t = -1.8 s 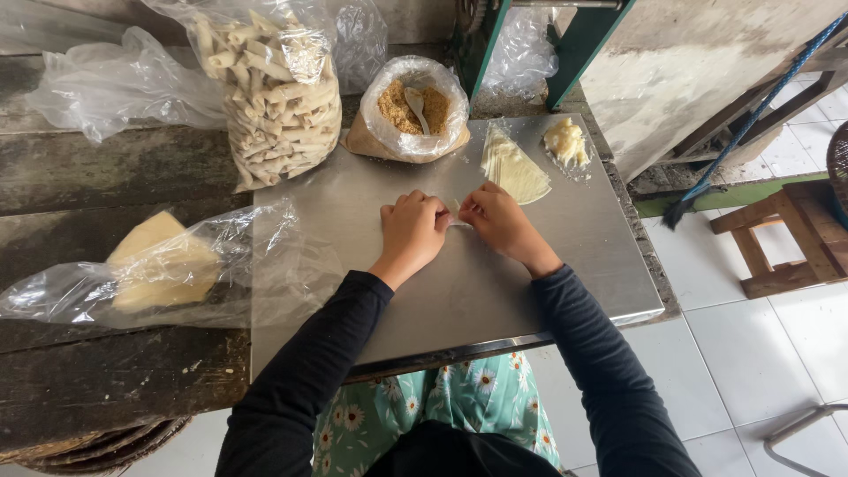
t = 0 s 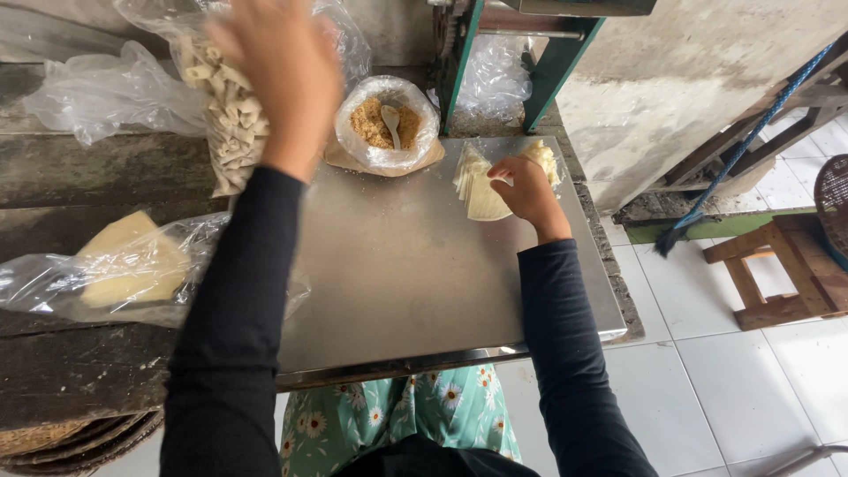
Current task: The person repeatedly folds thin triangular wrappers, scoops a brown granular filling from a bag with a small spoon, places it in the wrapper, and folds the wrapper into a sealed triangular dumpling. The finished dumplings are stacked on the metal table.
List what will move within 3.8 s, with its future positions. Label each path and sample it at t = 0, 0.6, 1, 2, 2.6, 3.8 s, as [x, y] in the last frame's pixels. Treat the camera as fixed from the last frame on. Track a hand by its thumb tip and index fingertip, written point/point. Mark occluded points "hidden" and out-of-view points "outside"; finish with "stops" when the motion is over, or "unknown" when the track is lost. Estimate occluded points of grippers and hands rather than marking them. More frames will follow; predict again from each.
small plastic spoon: [391, 122] [391, 122] [391, 122] [391, 122] [388, 120] [379, 108]
thin triangular wrapper: hidden [480, 180] [510, 161] [417, 215] stops
right hand: [494, 183]/[492, 174] [481, 207]/[484, 200] [528, 146]/[525, 144] [415, 223]/[409, 218] [402, 129]/[402, 129] [395, 110]/[391, 105]

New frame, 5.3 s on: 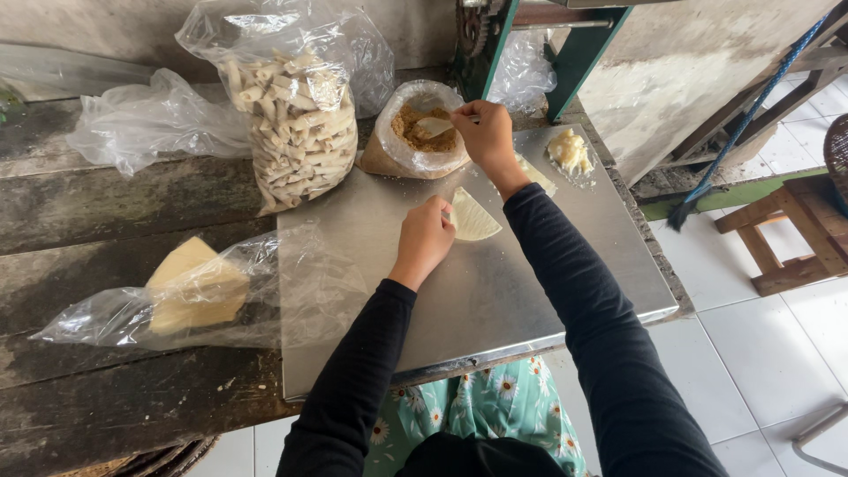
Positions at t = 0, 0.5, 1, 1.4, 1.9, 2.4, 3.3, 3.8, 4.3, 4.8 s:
small plastic spoon: [436, 126] [439, 124] [479, 203] [475, 218] [477, 224] [472, 226] [435, 128] stops
left hand: [445, 221]/[447, 211] [444, 221]/[446, 210] [447, 223]/[443, 208] [448, 225]/[442, 208] [448, 224]/[441, 207] [448, 223]/[439, 206] [465, 222]/[457, 210] [464, 224]/[460, 224] [464, 227]/[459, 225] [466, 232]/[459, 229]
right hand: [454, 116]/[457, 116] [458, 114]/[458, 116] [504, 192]/[499, 192] [501, 222]/[493, 211] [519, 242]/[492, 222] [512, 244]/[484, 224] [479, 171]/[484, 157] [490, 227]/[501, 222] [475, 230]/[478, 216] [472, 234]/[467, 223]

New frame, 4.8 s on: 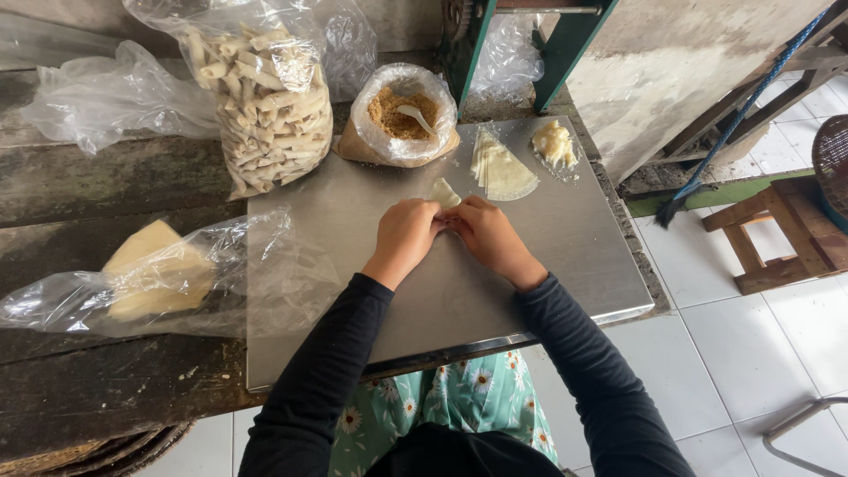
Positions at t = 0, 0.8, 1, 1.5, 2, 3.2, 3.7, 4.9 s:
left hand: [444, 224]/[438, 220] [440, 208]/[432, 202] [442, 216]/[431, 213] [442, 205]/[432, 204] [436, 197]/[428, 197] [440, 205]/[432, 203] [431, 195]/[433, 188] [294, 3]/outside
right hand: [450, 226]/[446, 214] [447, 205]/[451, 199] [451, 214]/[452, 206] [445, 205]/[455, 201] [447, 194]/[455, 191] [451, 202]/[452, 200] [466, 202]/[442, 188] [510, 165]/[500, 146]

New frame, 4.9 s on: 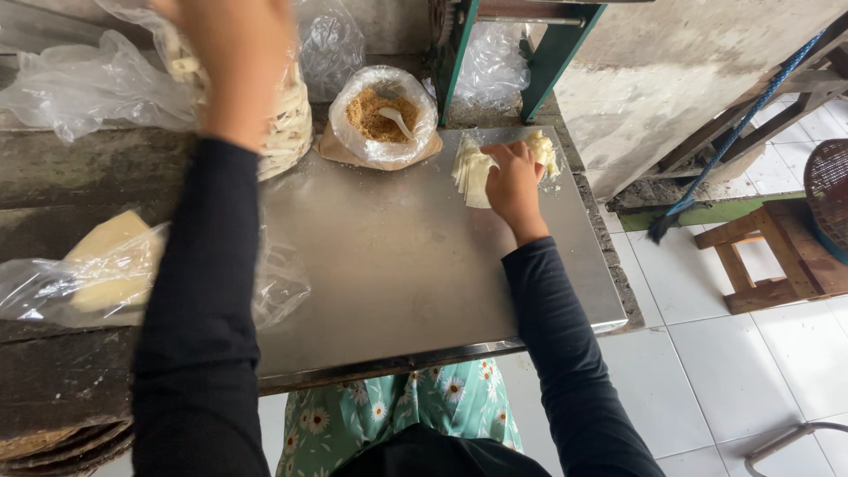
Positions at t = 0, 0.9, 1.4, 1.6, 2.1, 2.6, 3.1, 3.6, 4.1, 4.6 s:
small plastic spoon: [395, 119] [395, 119] [395, 119] [395, 119] [395, 119] [395, 119] [395, 119] [395, 107] [407, 118] [447, 172]
thin triangular wrapper: hidden [481, 180] [496, 172] [514, 156] [490, 159] [449, 153] [425, 210] stops
left hand: [271, 0]/outside [468, 202]/[470, 197] [470, 189]/[475, 179] [463, 198]/[476, 191] [407, 187]/[413, 178] [405, 190]/[406, 185] [405, 202]/[396, 195] [407, 216]/[397, 199] [400, 209]/[396, 195] [396, 209]/[396, 197]
right hand: [495, 172]/[485, 153] [481, 199]/[483, 195] [505, 165]/[505, 163] [534, 140]/[530, 139] [503, 138]/[502, 133] [459, 141]/[457, 135] [418, 175]/[429, 163] [403, 106]/[402, 99] [435, 102]/[425, 104] [485, 165]/[474, 164]

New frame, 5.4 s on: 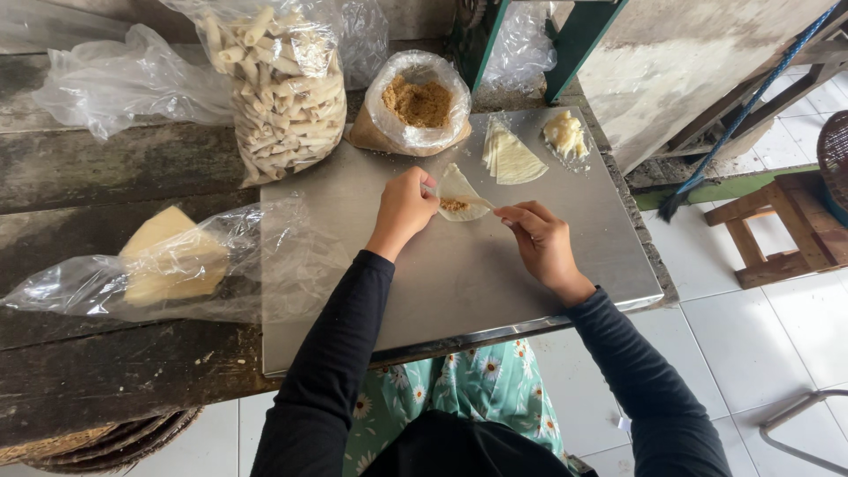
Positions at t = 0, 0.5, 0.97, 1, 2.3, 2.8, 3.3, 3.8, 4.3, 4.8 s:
small plastic spoon: [472, 204] [463, 103] [422, 101] stops
left hand: [433, 197]/[430, 184] [438, 194]/[434, 185] [448, 197]/[439, 185] [448, 197]/[439, 185] [447, 200]/[443, 199] [450, 205]/[443, 203] [447, 193]/[442, 192] [447, 203]/[441, 202] [449, 192]/[440, 195] [447, 189]/[440, 191]
right hand: [507, 221]/[500, 210] [481, 122]/[474, 108] [479, 191]/[488, 178] [479, 199]/[489, 186] [463, 201]/[458, 194] [454, 214]/[453, 202] [451, 199]/[456, 196] [459, 207]/[459, 199] [452, 193]/[461, 190] [458, 191]/[463, 186]

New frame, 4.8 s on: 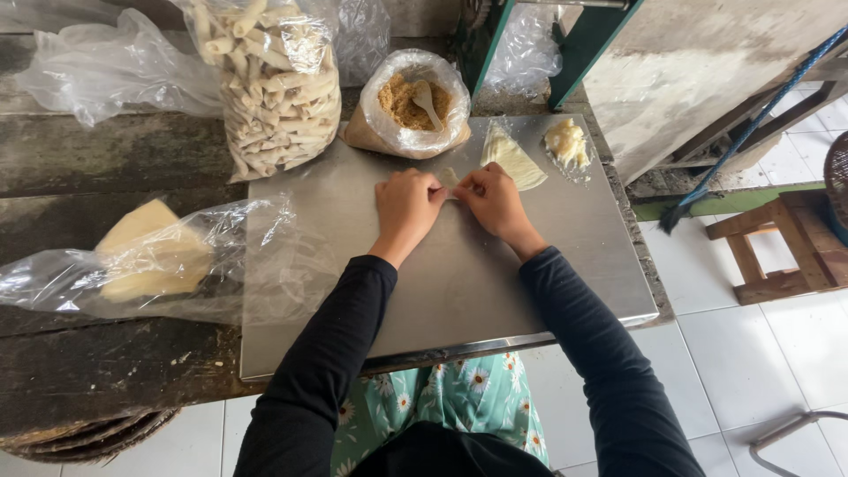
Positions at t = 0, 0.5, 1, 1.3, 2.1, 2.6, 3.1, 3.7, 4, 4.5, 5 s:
thin triangular wrapper: hidden hidden hidden hidden hidden hidden hidden [511, 171] [509, 160] [548, 147] [445, 193]
left hand: [445, 190]/[437, 193] [442, 192]/[438, 192] [445, 193]/[441, 192] [443, 196]/[438, 194] [437, 200]/[443, 183] [440, 182]/[439, 174] outside [495, 187]/[495, 183] [488, 175]/[494, 161] [487, 191]/[497, 180] [423, 187]/[420, 187]
right hand: [456, 193]/[462, 188] [455, 194]/[456, 186] [455, 196]/[460, 190] [453, 197]/[459, 194] [475, 201]/[450, 169] [493, 185]/[497, 168] [501, 189]/[504, 184] [504, 194]/[512, 179] [513, 164]/[516, 160] [562, 131]/[561, 131] [450, 213]/[446, 206]

